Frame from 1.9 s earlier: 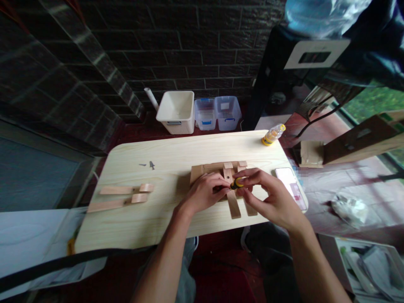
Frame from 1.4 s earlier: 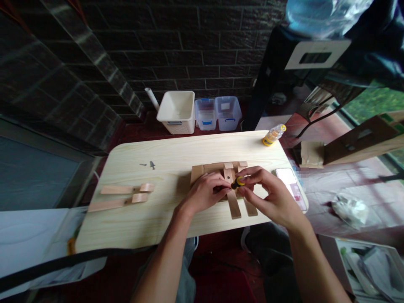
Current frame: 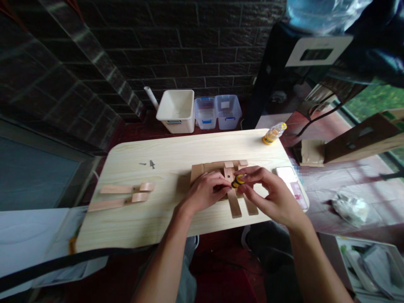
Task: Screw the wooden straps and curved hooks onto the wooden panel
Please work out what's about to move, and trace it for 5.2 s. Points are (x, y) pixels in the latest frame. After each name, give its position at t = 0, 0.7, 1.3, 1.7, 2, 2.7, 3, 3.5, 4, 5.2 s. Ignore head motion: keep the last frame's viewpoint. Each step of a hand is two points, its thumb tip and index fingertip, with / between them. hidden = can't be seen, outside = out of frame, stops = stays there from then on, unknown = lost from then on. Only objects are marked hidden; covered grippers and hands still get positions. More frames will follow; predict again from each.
left hand: (230, 187)/(231, 192) (230, 189)/(232, 191) (234, 187)/(235, 183) (233, 188)/(233, 184) (234, 187)/(234, 182) (235, 187)/(234, 182) (235, 186)/(236, 183) (232, 189)/(234, 187) (231, 189)/(231, 190) (229, 189)/(229, 191)
right hand: (243, 189)/(243, 186) (241, 190)/(241, 186) (242, 188)/(237, 184) (277, 176)/(296, 165) (279, 184)/(297, 172) (272, 170)/(274, 155) (235, 188)/(227, 173) (236, 186)/(229, 173) (239, 187)/(226, 173) (242, 185)/(230, 175)

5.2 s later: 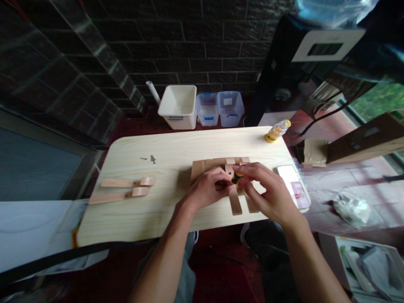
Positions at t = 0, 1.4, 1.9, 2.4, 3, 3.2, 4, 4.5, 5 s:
right hand: (244, 181)/(232, 172) (246, 178)/(239, 162) (280, 180)/(299, 171) (280, 179)/(299, 172) (244, 182)/(237, 163) (240, 180)/(233, 167) (242, 181)/(236, 169) (248, 184)/(235, 173) (245, 185)/(232, 174)

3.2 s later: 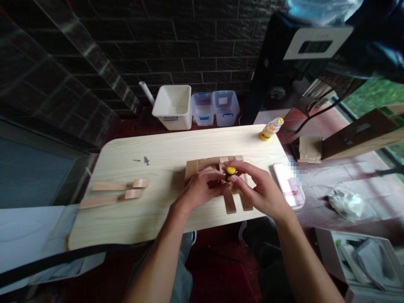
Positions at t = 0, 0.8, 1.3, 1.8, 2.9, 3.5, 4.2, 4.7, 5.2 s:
right hand: (231, 179)/(224, 166) (233, 180)/(227, 168) (239, 182)/(225, 172) (236, 183)/(222, 173) (235, 183)/(225, 171) (235, 181)/(229, 172) (234, 184)/(226, 177) (238, 182)/(232, 173) (237, 180)/(234, 176)

